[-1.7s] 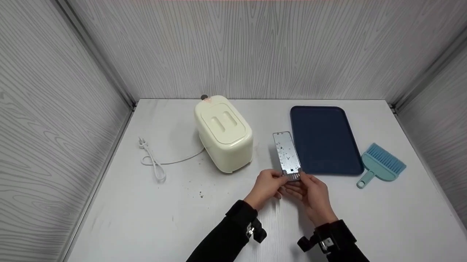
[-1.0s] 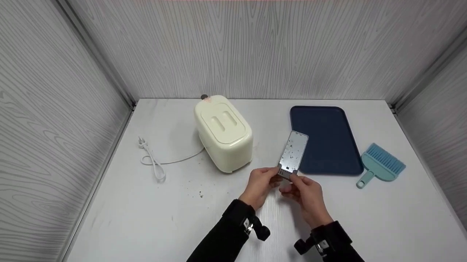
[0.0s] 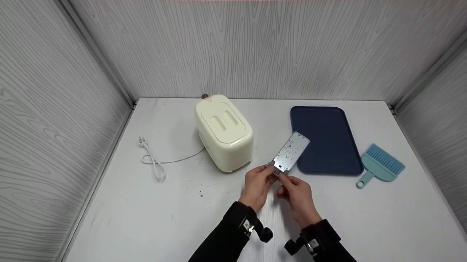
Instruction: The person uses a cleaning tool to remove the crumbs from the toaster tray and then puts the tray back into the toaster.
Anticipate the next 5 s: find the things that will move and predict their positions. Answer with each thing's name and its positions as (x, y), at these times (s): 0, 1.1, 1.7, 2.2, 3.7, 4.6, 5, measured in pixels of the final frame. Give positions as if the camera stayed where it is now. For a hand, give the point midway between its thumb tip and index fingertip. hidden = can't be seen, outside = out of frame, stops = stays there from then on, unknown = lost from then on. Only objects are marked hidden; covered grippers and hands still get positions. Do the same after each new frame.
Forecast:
metal crumb tray: (290, 154) (283, 150) (279, 149) stops
dark blue plastic tray: (325, 140) (325, 140) (325, 140) (325, 140) (301, 156) stops
left hand: (271, 163) (264, 159) (260, 157) stops
right hand: (277, 174) (298, 176) (330, 166) (319, 172) (295, 193) (356, 166) (360, 173)

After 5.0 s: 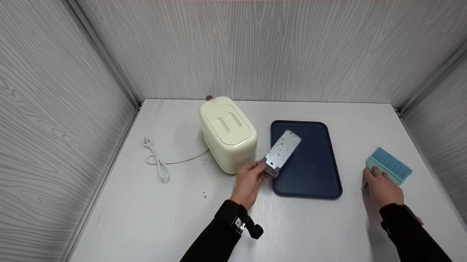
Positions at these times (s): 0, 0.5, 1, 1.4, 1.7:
teal hand brush: (387, 167) (384, 170) (376, 160) (352, 143) (333, 132)
right hand: (365, 176) (365, 176) (363, 164) (351, 147) (335, 135)

